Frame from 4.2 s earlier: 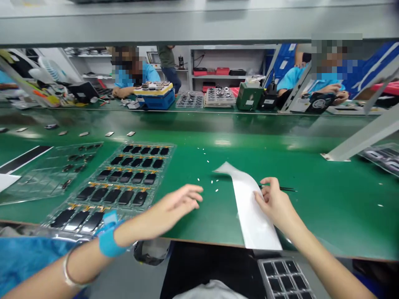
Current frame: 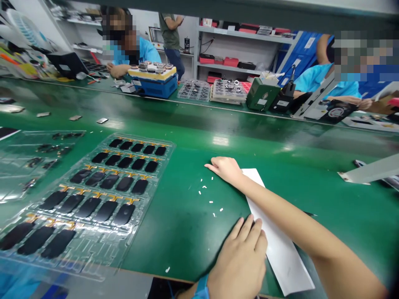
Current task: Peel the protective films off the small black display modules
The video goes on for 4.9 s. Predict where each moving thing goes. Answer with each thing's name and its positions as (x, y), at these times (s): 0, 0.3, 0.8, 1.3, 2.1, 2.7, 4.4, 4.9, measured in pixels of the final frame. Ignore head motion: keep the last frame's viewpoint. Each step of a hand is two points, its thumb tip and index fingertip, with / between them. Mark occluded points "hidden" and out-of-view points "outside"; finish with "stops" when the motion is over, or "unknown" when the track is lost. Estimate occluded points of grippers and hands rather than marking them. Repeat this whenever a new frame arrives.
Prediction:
white backing sheet: (274, 234) (274, 238) (269, 222) stops
small white film scraps: (209, 198) (209, 205) (209, 211) (209, 211) (209, 211) (173, 280) hidden hidden
left hand: (269, 253)/(265, 232) (268, 254)/(266, 233) outside (178, 257)/(193, 269) (184, 267)/(207, 273) (183, 279)/(198, 281) (131, 251)/(147, 253) (148, 294)/(153, 294)
right hand: (204, 167)/(214, 171) (197, 186)/(207, 185) (206, 189)/(215, 192) (218, 202)/(224, 209) (216, 216)/(224, 228) (173, 250)/(186, 256) unknown

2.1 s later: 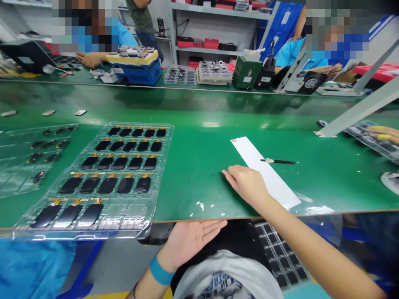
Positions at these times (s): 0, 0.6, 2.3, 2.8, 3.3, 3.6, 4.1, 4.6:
white backing sheet: (263, 171) (263, 171) (263, 171) (263, 171) (263, 171) (243, 164) (219, 163) (214, 167)
clear film strip with black patch: (302, 205) (302, 205) (302, 205) (302, 205) (290, 200) (281, 193) (241, 167) (240, 167)
small white film scraps: (203, 206) (195, 226) hidden hidden hidden hidden hidden hidden
left hand: (202, 213)/(221, 214) (203, 221)/(216, 218) (153, 218)/(166, 219) (176, 241)/(179, 242) (252, 234)/(268, 216) (259, 192)/(260, 181) (230, 212)/(248, 198) (225, 200)/(228, 185)
right hand: (222, 173)/(229, 183) (191, 204)/(202, 207) unknown

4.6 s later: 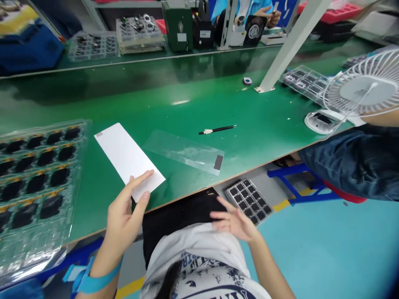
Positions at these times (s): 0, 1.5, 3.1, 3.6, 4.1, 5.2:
white backing sheet: (129, 159) (138, 166) (148, 152) (152, 155) stops
black tweezers with taped grip: (216, 130) (171, 172) hidden hidden hidden (136, 178)
small black display module: outside outside outside outside (68, 198) (119, 180)
left hand: (149, 191)/(152, 174) (142, 172)/(135, 150) (143, 166)/(144, 152) outside (39, 200)/(67, 196) (122, 170)/(129, 174)
right hand: (233, 202)/(219, 195) (159, 175)/(156, 165) unknown

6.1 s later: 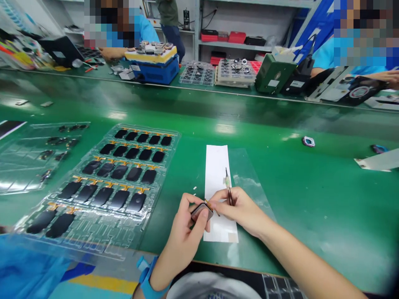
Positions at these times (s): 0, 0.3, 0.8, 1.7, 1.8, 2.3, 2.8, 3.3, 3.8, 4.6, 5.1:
black tweezers with taped grip: (229, 188) (232, 191) (235, 194) (276, 233) (278, 234) (295, 242) (277, 232) (278, 230) (277, 230) (318, 226) (318, 225)
small black display module: (202, 213) (205, 211) (208, 211) (222, 232) (222, 231) (221, 229) (228, 225) (228, 225) (226, 224) (270, 227) (268, 227)
left hand: (205, 207)/(201, 210) (206, 207)/(204, 209) (210, 207)/(206, 208) (220, 234)/(225, 231) (220, 233)/(224, 231) (222, 229)/(223, 229) (223, 216)/(224, 220) (222, 215)/(223, 220) (225, 218)/(220, 219) (270, 232)/(271, 234) (265, 232)/(267, 233)
right hand: (207, 204)/(209, 213) (209, 206)/(211, 212) (213, 205)/(214, 213) (251, 232)/(251, 234) (252, 232)/(251, 234) (271, 233)/(272, 236) (253, 224)/(257, 225) (254, 222)/(259, 226) (255, 224)/(259, 226) (289, 222)/(290, 222) (291, 220)/(294, 222)

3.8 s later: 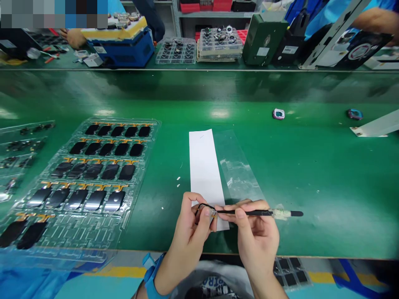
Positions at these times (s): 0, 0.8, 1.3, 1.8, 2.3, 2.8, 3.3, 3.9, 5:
black tweezers with taped grip: (261, 213) (308, 203) (308, 202) (351, 241) (332, 241) (334, 244) (337, 249) (338, 254) (328, 214)
small black display module: hidden (317, 189) (308, 191) (312, 216) (282, 214) (278, 209) (277, 208) (274, 211) (206, 106)
left hand: (208, 206)/(205, 208) (258, 215)/(260, 216) (254, 215)/(256, 215) (252, 212)/(262, 197) (246, 210)/(253, 182) (244, 208)/(251, 182) (244, 208)/(253, 182) (243, 209)/(253, 183) (210, 105)/(206, 100)
right hand: (239, 209)/(242, 211) (278, 202)/(279, 202) (280, 200)/(283, 201) (302, 224)/(324, 230) (281, 218)/(300, 227) (279, 217)/(298, 225) (277, 219)/(299, 228) (274, 220)/(292, 229) (301, 200)/(299, 198)

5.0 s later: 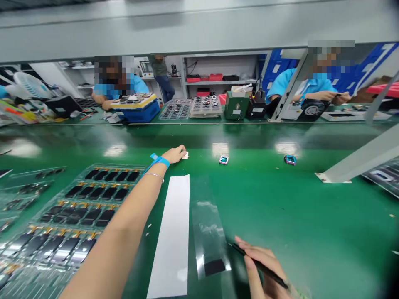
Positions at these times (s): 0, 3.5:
white backing sheet: (173, 233) outside
small black display module: (185, 155) (147, 160)
left hand: (191, 153)/(189, 149) (117, 269)/(127, 246)

